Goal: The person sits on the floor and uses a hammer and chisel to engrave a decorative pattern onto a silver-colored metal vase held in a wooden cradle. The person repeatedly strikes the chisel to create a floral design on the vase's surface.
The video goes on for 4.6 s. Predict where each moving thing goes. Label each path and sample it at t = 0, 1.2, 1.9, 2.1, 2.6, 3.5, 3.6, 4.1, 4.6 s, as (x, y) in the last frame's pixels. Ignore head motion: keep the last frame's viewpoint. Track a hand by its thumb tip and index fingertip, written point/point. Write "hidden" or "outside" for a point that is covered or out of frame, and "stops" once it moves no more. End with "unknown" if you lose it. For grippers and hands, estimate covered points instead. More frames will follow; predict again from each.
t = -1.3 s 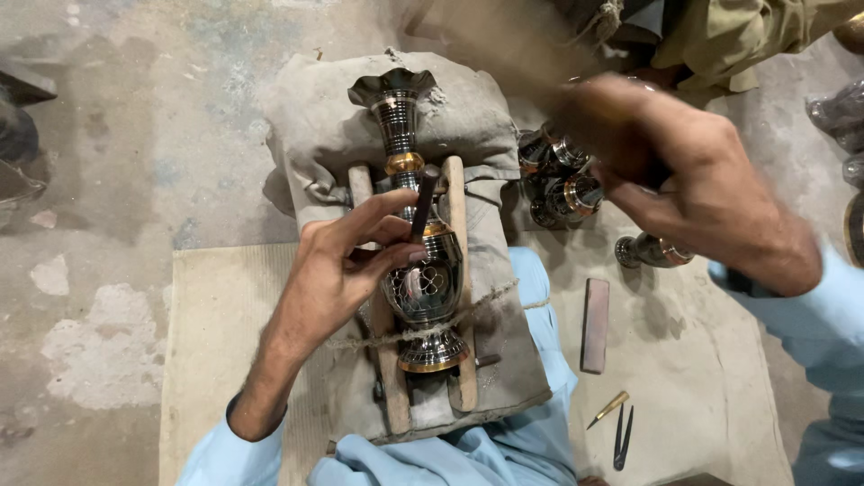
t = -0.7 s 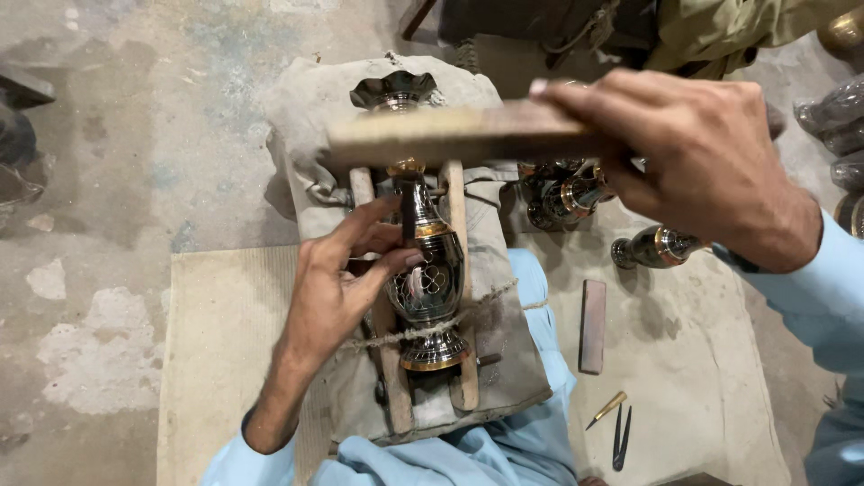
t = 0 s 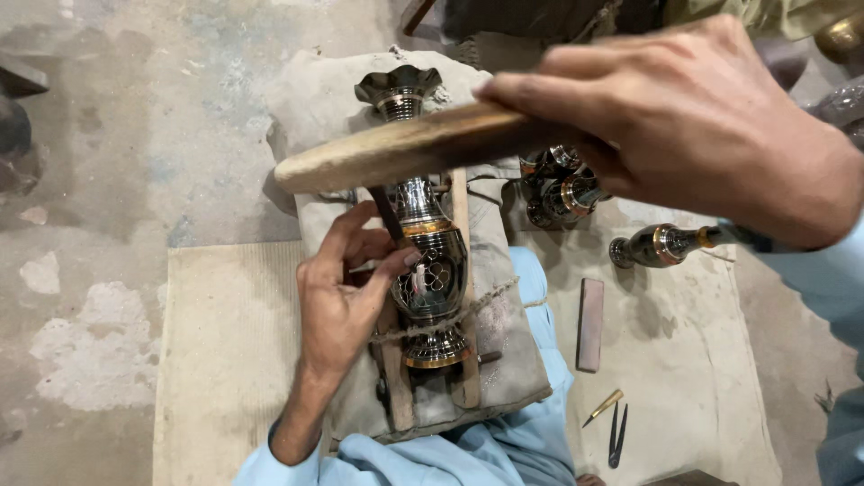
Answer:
wooden striking stick: (486, 132) (388, 123) (524, 102) (589, 136) (658, 344) (510, 157) (481, 92) (430, 98) (520, 224)
dark metal chisel: (390, 223) (372, 236) (430, 238) (448, 247) (479, 299) (386, 244) (375, 234) (362, 244) (462, 257)
left hand: (406, 254)/(379, 206) (400, 259)/(369, 221) (421, 273)/(423, 222) (429, 280)/(442, 226) (411, 290)/(469, 285) (393, 266)/(377, 219) (394, 266)/(374, 221) (393, 271)/(359, 229) (429, 282)/(461, 242)
right hand: (564, 131)/(497, 70) (540, 130)/(457, 58) (601, 198)/(567, 122) (623, 211)/(599, 156) (623, 234)/(656, 217) (613, 158)/(559, 92) (607, 147)/(541, 68) (575, 155)/(496, 73) (579, 244)/(549, 198)

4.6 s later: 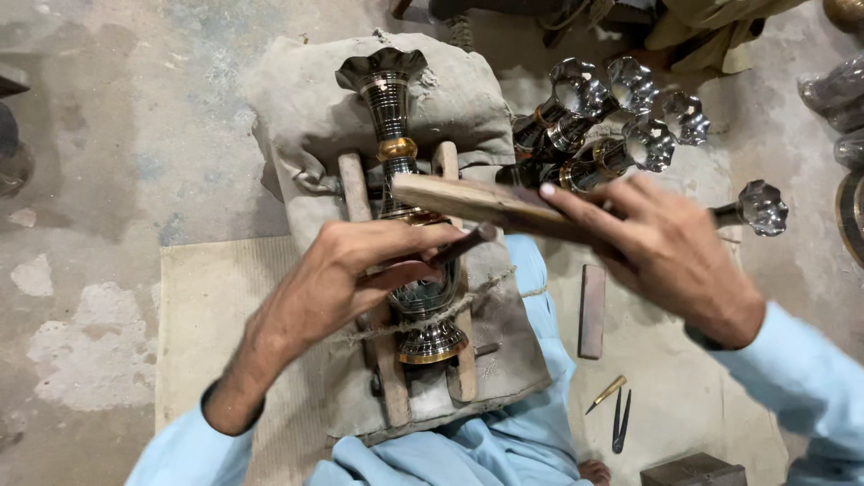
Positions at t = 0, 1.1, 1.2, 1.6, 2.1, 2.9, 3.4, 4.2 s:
wooden striking stick: (520, 212) (542, 211) (523, 221) (390, 65) (329, 111) (515, 178) (538, 227) (521, 210)
dark metal chisel: (459, 247) (403, 243) (374, 234) (348, 242) (357, 239) (408, 241) (440, 261) (357, 242)
left hand: (426, 272)/(458, 232) (405, 265)/(402, 218) (397, 264)/(372, 219) (388, 265)/(340, 231) (392, 259)/(353, 231) (409, 271)/(398, 218) (419, 285)/(436, 243) (390, 274)/(357, 229)
right hand: (581, 232)/(550, 185) (607, 250)/(586, 192) (596, 242)/(565, 190) (542, 137)/(483, 65) (479, 106)/(394, 66) (584, 195)/(530, 112) (614, 236)/(610, 192) (599, 247)/(554, 187)

